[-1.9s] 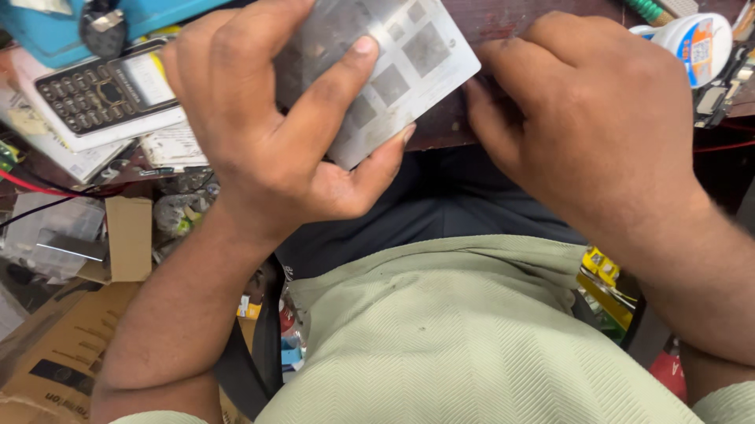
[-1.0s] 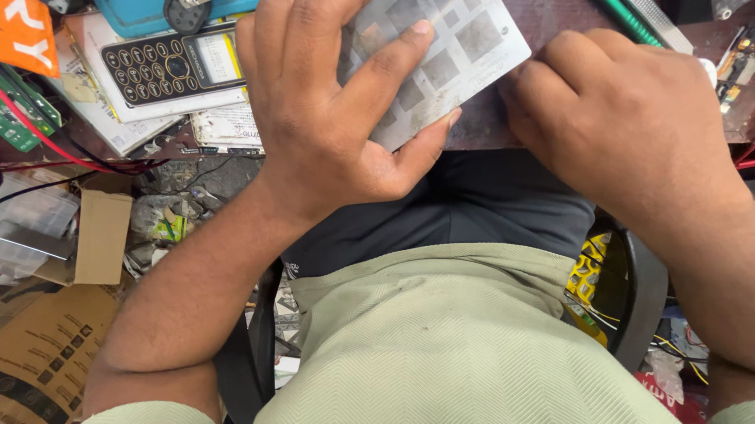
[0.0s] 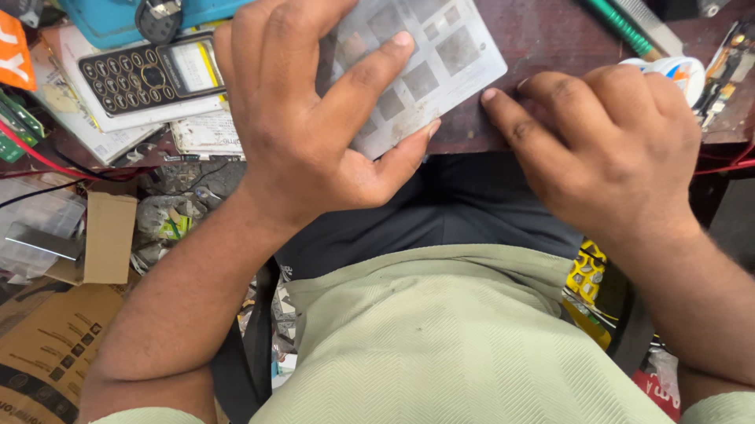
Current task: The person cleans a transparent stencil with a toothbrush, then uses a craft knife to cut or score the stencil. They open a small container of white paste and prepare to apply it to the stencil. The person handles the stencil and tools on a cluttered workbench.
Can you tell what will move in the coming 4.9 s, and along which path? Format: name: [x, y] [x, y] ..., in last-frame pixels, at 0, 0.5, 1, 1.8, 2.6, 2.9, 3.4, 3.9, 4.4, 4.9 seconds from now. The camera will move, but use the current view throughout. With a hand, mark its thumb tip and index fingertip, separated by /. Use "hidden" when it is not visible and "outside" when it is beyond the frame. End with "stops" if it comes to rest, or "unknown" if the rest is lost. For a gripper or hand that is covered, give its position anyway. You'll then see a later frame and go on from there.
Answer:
metal stencil with square patterns: [407, 55] [409, 59] [405, 68] [395, 59] [395, 61] [401, 62] [413, 66] [417, 65] [422, 85] [426, 152]
green craft knife: [613, 19] [613, 19] [613, 19] [596, 36] [596, 197] [577, 186] [571, 182] [569, 179] [588, 190] [624, 184]
small white solder paste jar: [655, 80] [655, 80] outside [741, 20] [741, 20] [741, 20] hidden hidden hidden hidden
white jar lid with blue and orange label: [678, 78] [678, 78] outside outside outside outside hidden hidden hidden hidden
left hand: [398, 128]/[402, 44] [413, 133]/[403, 55] [407, 133]/[397, 62] [410, 126]/[385, 54] [413, 130]/[390, 58] [415, 123]/[390, 53] [414, 132]/[403, 53] [408, 135]/[405, 52] [413, 148]/[413, 71] [433, 188]/[433, 135]
right hand: [516, 118]/[492, 92] [578, 127]/[582, 103] [738, 107]/outside [609, 87]/[630, 69] [538, 168]/[554, 153] [523, 161]/[536, 145] [514, 153]/[530, 138] [518, 157]/[534, 137] [543, 163]/[561, 146] [579, 160]/[610, 148]

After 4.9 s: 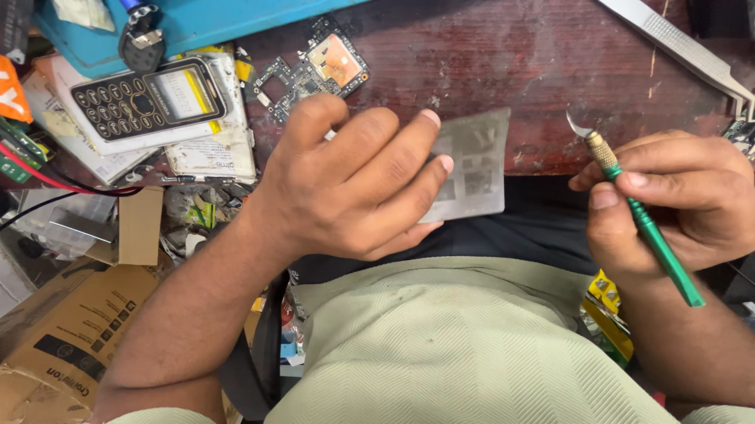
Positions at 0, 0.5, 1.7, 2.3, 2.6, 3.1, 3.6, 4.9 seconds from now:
metal stencil with square patterns: [427, 174] [434, 143] [430, 150] [435, 145] [436, 142] stops
green craft knife: [645, 220] [631, 214] [602, 219] [595, 217] [590, 216] [591, 215] [585, 217] [547, 205]
left hand: [433, 212]/[435, 157] [436, 198]/[431, 132] [423, 209]/[384, 169] [424, 200]/[383, 166] [423, 200]/[387, 166] [418, 201]/[388, 167] [423, 201]/[387, 166] [410, 198]/[382, 168]
right hand: [601, 180]/[637, 170] [588, 179]/[622, 167] [560, 184]/[586, 173] [553, 186]/[580, 174] [552, 188]/[573, 171] [554, 186]/[578, 177] [550, 188]/[570, 175] [505, 177]/[516, 177]

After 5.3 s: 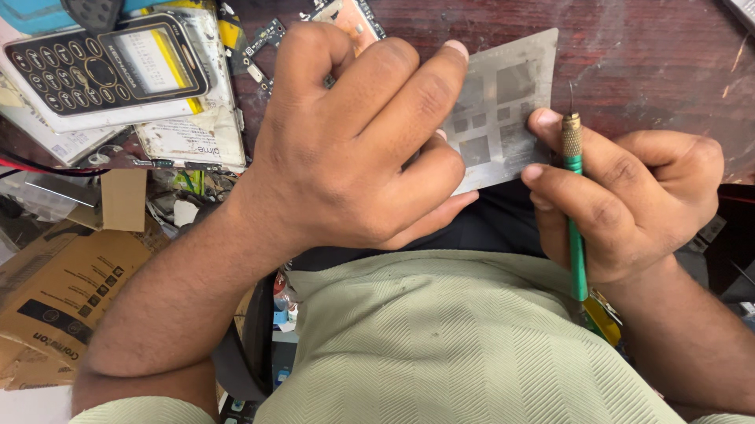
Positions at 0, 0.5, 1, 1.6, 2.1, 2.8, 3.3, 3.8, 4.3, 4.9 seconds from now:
metal stencil with square patterns: [460, 125] [460, 121] [460, 117] [464, 111] stops
green craft knife: [576, 210] [572, 206] [570, 205] [582, 201] [578, 201] [587, 210] outside [673, 49] [668, 55] [668, 55]
left hand: [429, 200]/[392, 159] [420, 196]/[400, 150] [417, 192]/[455, 109] [432, 202]/[469, 105] [461, 183]/[481, 94] [484, 124]/[494, 73] [500, 124]/[507, 73] [500, 123]/[499, 71] [509, 118]/[490, 71] [500, 122]/[486, 75]
right hand: [525, 166]/[539, 166] [527, 163]/[534, 162] [527, 164]/[534, 160] [533, 160]/[543, 155] [534, 159]/[546, 157] [546, 159]/[557, 161] [671, 188]/[710, 162] [665, 99]/[717, 68] [681, 132]/[727, 128] [665, 141]/[704, 135]

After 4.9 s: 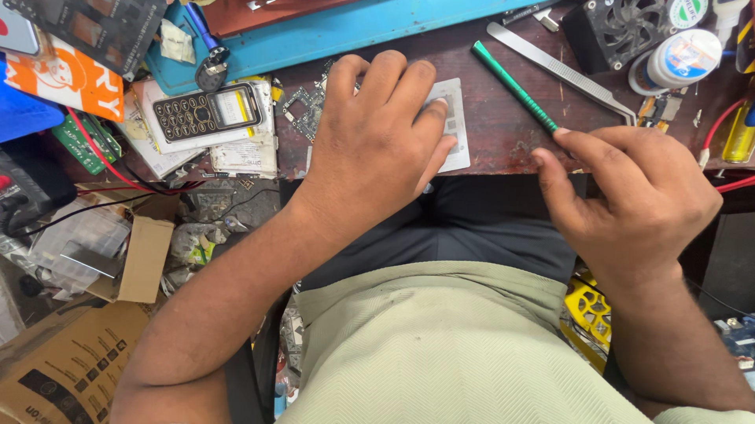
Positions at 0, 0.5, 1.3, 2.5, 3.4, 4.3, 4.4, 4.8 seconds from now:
small white solder paste jar: [667, 66] [673, 72] [459, 248] [513, 205] [458, 217] [456, 209] [455, 209] [466, 216]
white jar lid with blue and orange label: [690, 55] [700, 65] hidden [536, 204] hidden hidden hidden hidden
small phone circuit board with copper shield: [310, 104] [310, 104] [310, 104] [310, 104] [330, 106] [311, 102] stops
left hand: [443, 146]/[427, 115] [452, 174]/[444, 148] [473, 268]/[425, 244] [402, 166]/[362, 121] [344, 140]/[308, 91] [417, 158]/[413, 126] [422, 161]/[419, 127] [419, 156]/[417, 127]
right hand: [552, 152]/[569, 143] [656, 114]/[726, 47] [479, 262]/[446, 235] [533, 212]/[511, 181] [457, 209]/[474, 122] [451, 200]/[471, 120] [450, 200]/[471, 120] [464, 205]/[497, 125]

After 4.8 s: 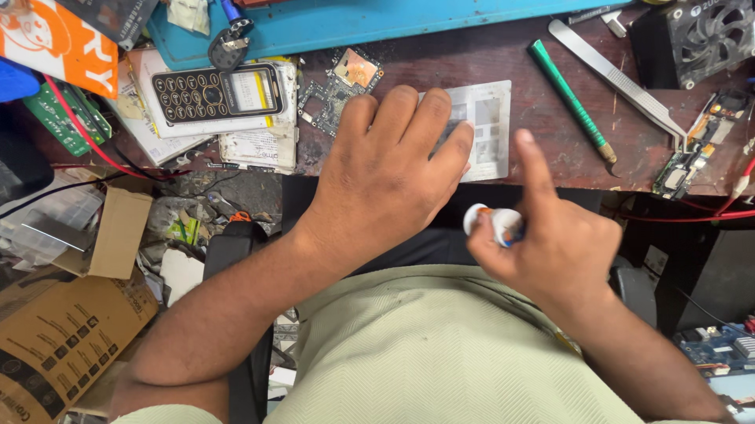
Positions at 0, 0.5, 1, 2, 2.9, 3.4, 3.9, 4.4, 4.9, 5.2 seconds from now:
small white solder paste jar: [492, 225] [545, 259] [507, 272] [489, 239] [448, 207] [454, 207] [478, 226] [482, 227] [483, 223] [472, 204]
white jar lid with blue and orange label: hidden [569, 252] hidden hidden [683, 156] [718, 77] stops
left hand: [448, 158]/[451, 128] [525, 307]/[533, 222] [532, 291]/[487, 279] [490, 199]/[477, 199] [438, 147]/[449, 174] [459, 143]/[464, 177] [480, 170]/[479, 195] [482, 175]/[482, 198] [480, 172]/[483, 192] [461, 148]/[467, 170]
right hand: [484, 210]/[533, 130] [572, 242]/[553, 215] [499, 232]/[488, 245] [492, 254]/[523, 238] [622, 168]/[686, 169] [557, 230]/[583, 222] [469, 247]/[493, 232] [464, 252]/[488, 240] [474, 255]/[494, 234] [531, 275]/[515, 234]

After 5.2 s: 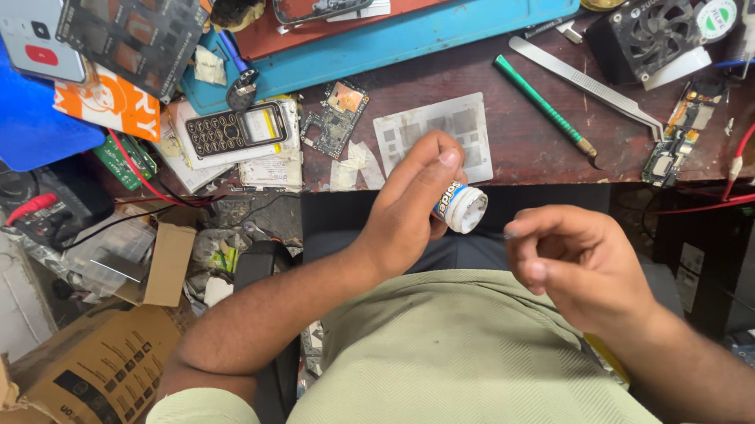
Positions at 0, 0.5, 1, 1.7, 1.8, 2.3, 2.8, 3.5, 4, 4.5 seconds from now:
small white solder paste jar: [461, 206] [471, 207] [472, 208] [397, 124] [398, 133] [468, 200] [559, 200] [551, 160] [551, 160] [570, 194]
white jar lid with blue and orange label: [677, 67] [677, 67] [677, 67] [677, 67] [677, 67] [677, 67] [677, 67] [677, 67] [703, 108] [627, 206]
left hand: [448, 156]/[457, 176] [457, 163]/[466, 182] [459, 168]/[464, 181] [418, 169]/[389, 77] [415, 168]/[395, 97] [475, 221]/[471, 164] [512, 262]/[513, 221] [494, 235]/[482, 220] [505, 194]/[496, 151] [554, 215]/[560, 169]
right hand: [530, 271]/[510, 232] [516, 264]/[506, 227] [508, 268]/[493, 231] [612, 236]/[585, 204] [618, 233]/[592, 200] [520, 259]/[580, 176] [536, 220]/[633, 161] [641, 116]/outside [647, 126]/outside [599, 224]/[737, 169]

